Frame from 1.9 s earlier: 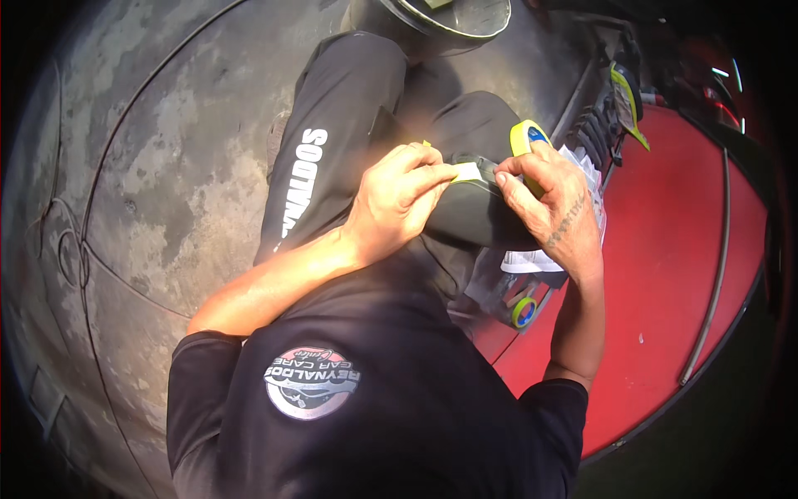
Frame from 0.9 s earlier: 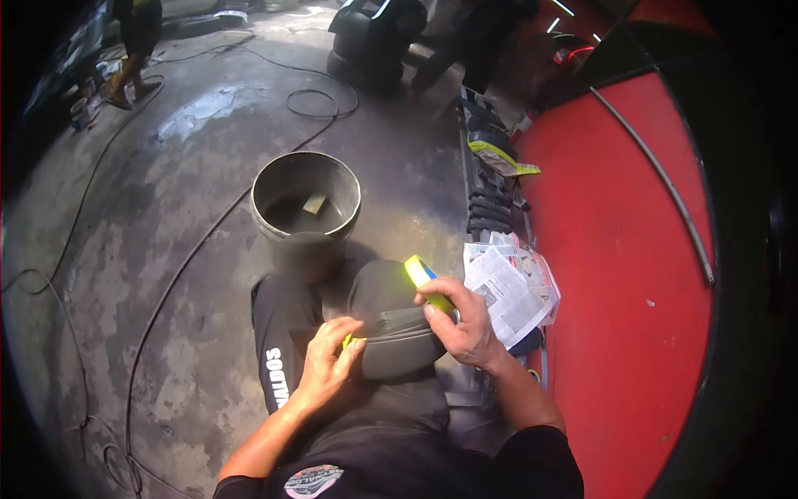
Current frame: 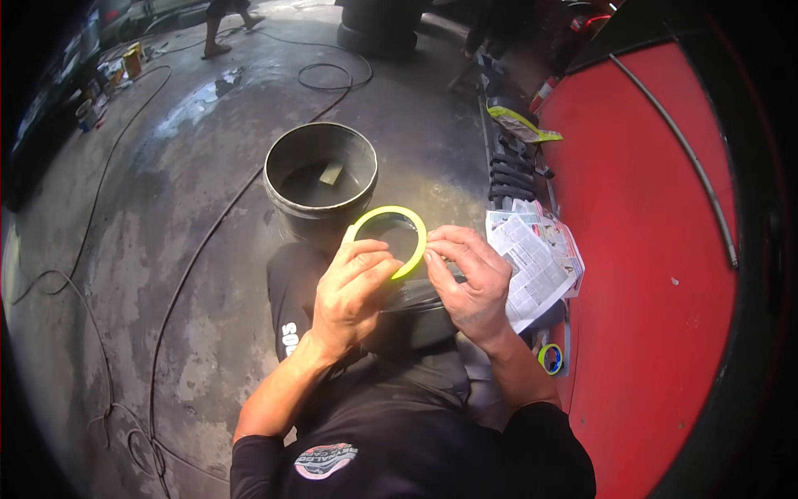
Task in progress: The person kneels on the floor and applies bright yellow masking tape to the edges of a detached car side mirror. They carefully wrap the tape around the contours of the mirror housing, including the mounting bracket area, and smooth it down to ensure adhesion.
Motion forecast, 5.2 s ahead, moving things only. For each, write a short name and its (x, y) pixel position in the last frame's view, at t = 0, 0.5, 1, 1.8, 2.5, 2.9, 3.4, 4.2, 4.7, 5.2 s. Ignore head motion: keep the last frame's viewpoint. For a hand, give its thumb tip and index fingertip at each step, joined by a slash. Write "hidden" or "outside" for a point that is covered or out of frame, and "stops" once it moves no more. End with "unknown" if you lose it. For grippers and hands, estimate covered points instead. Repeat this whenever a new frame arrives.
yellow masking tape roll: (389, 242) (381, 241) (401, 269) (405, 239) (421, 306) (437, 315) stops
left hand: (396, 287)/(398, 264) (393, 283)/(392, 262) (384, 290)/(392, 260) (391, 276)/(386, 271) (374, 283)/(376, 282) (355, 304)/(351, 287) (385, 316)/(381, 307) (383, 311)/(382, 307) stops
right hand: (429, 256)/(431, 244) (423, 251)/(424, 246) (430, 275)/(414, 268) (409, 272)/(406, 263) (387, 283)/(398, 276) (396, 298)/(413, 295) (394, 301)/(406, 298) (391, 299)/(404, 294) stops

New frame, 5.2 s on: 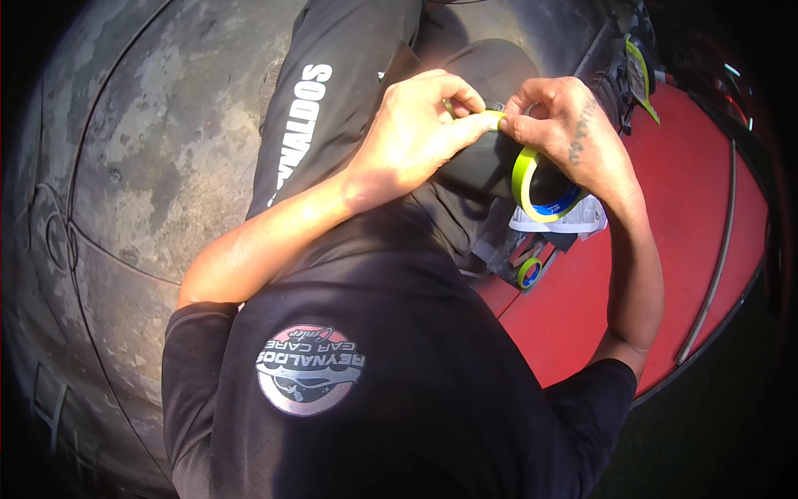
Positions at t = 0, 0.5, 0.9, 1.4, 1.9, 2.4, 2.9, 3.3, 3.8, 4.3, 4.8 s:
yellow masking tape roll: (547, 182) (556, 193) (517, 204) (511, 202) (512, 202) (514, 211) (481, 134) (468, 129) (508, 157) (549, 151) (570, 136)
black car side mirror: (484, 160) (493, 155) (496, 153) (500, 154) (504, 153) (525, 162) stops
left hand: (486, 127)/(474, 117) (490, 131)/(474, 114) (477, 116)/(472, 103) (465, 137)/(493, 114) (483, 132)/(492, 118) (476, 242)/(502, 202) (465, 207)/(489, 170) (461, 202)/(489, 170) (470, 220)/(478, 186) (488, 176)/(508, 147) (522, 137)/(530, 124)
right hand: (514, 123)/(519, 121) (543, 135)/(539, 118) (516, 175)/(499, 129) (509, 174)/(512, 129) (517, 172)/(525, 128) (540, 232)/(544, 179) (523, 177)/(541, 163) (519, 168)/(536, 160) (560, 215)/(558, 151) (529, 199)/(545, 174) (567, 179)/(570, 155)

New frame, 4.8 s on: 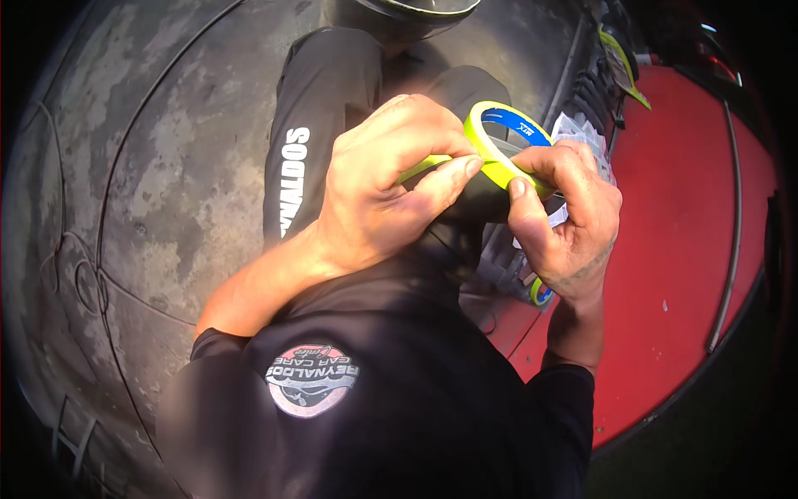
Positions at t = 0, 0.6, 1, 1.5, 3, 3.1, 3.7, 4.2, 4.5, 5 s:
yellow masking tape roll: (511, 150) (563, 190) (550, 179) hidden hidden hidden (572, 221) (568, 223) (569, 221) (574, 218)
left hand: (464, 163)/(466, 150) (453, 149)/(444, 147) (444, 152)/(437, 145) (448, 150)/(439, 144) (457, 160)/(455, 133) (458, 160)/(456, 134) (460, 158)/(456, 134) (461, 156)/(457, 129) stops
right hand: (520, 191)/(518, 167) (551, 194)/(522, 163) (533, 192)/(521, 173) (545, 194)/(531, 169) (540, 188)/(527, 169) (541, 195)/(532, 173) (571, 209)/(549, 182) (569, 202)/(547, 180) (571, 202)/(549, 179) (563, 193)/(549, 171)

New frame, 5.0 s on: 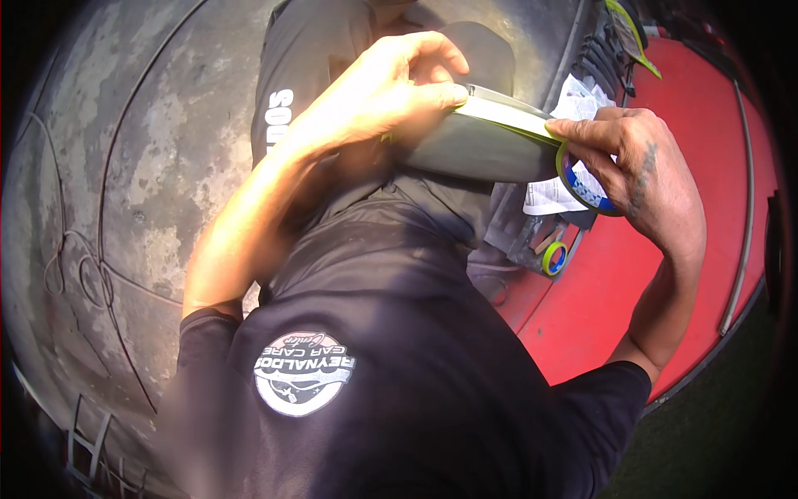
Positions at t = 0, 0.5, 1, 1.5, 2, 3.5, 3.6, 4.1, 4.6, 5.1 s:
yellow masking tape roll: (591, 177) (593, 174) (597, 164) (593, 172) (592, 177) (591, 178) (590, 176) (586, 175) (614, 167) (611, 164)
black car side mirror: (474, 140) (472, 140) (472, 140) (473, 140) (474, 140) (476, 138) (476, 138) (484, 137) (488, 137) (491, 139)
left hand: (463, 106)/(455, 78) (463, 108)/(455, 77) (460, 109)/(455, 76) (460, 106)/(456, 78) (461, 107)/(454, 77) (442, 120)/(453, 95) (444, 126)/(462, 102) (443, 126)/(475, 104) (437, 122)/(465, 99) (437, 138)/(468, 110)
right hand: (578, 149)/(561, 124) (581, 148)/(563, 119) (597, 154)/(562, 116) (593, 153)/(570, 127) (591, 158)/(570, 132) (588, 157)/(568, 132) (588, 158)/(568, 133) (584, 153)/(566, 134) (605, 156)/(617, 169) (596, 157)/(620, 170)

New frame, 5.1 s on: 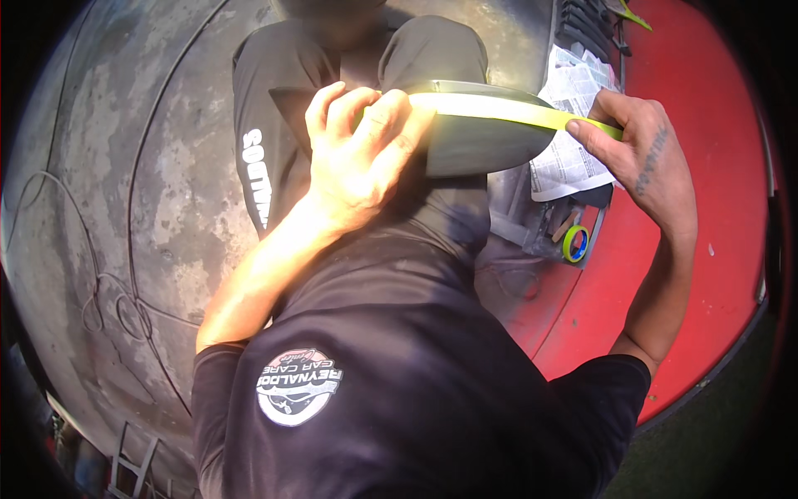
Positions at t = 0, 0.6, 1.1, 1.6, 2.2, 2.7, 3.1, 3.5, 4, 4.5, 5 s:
yellow masking tape roll: (598, 131) (606, 121) (592, 120) (598, 124) (594, 125) (591, 123) (592, 120) (593, 114) (579, 112) (568, 114) (557, 111)
black car side mirror: (456, 132) (462, 131) (463, 130) (463, 130) (464, 130) (473, 130) (477, 126) (470, 124) (473, 123) (495, 127) (514, 133)
left hand: (403, 144)/(423, 108) (394, 145)/(434, 107) (399, 147)/(437, 108) (404, 146)/(440, 109) (405, 147)/(444, 108) (434, 152)/(478, 112) (438, 145)/(494, 110) (413, 138)/(480, 106) (403, 143)/(479, 106) (474, 123)/(486, 60) (529, 124)/(533, 59)
right hand: (578, 126)/(611, 135) (582, 115)/(617, 124) (575, 114)/(606, 122) (581, 124)/(613, 134) (577, 124)/(609, 136) (572, 122)/(609, 133) (576, 119)/(598, 120) (579, 120)/(593, 113) (563, 111)/(576, 108) (555, 111)/(573, 112) (543, 110)/(568, 109)

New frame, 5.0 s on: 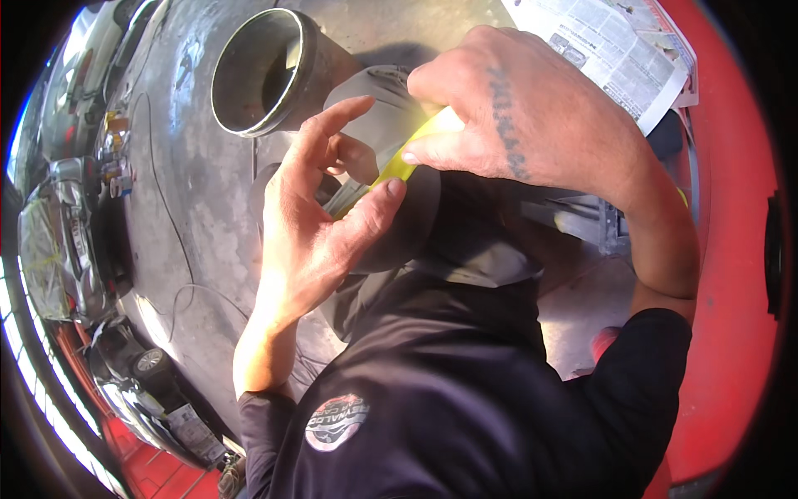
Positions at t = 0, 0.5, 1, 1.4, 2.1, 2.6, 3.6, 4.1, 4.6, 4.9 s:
yellow masking tape roll: (446, 122) (471, 89) (448, 96) (440, 101) (437, 98) (426, 105) (435, 96) (422, 106) (423, 110) (428, 102)
black car side mirror: (380, 215) (377, 207) (381, 203) (381, 205) (381, 200) (382, 200) (379, 197) (382, 196) (385, 192) (386, 186)
left hand: (397, 187)/(364, 103) (377, 188)/(348, 112) (376, 187)/(350, 117) (361, 205)/(372, 168) (351, 205)/(378, 170) (362, 204)/(371, 174) (370, 204)/(336, 147) (374, 200)/(354, 150) (387, 120)/(388, 147) (387, 121)/(396, 136)
right hand: (421, 142)/(465, 99) (446, 103)/(495, 99) (451, 105)/(469, 100) (431, 109)/(464, 101) (418, 112)/(456, 96) (410, 115)/(446, 98) (418, 95)/(449, 97) (408, 117)/(442, 100) (409, 117)/(435, 99) (411, 109)/(446, 95)

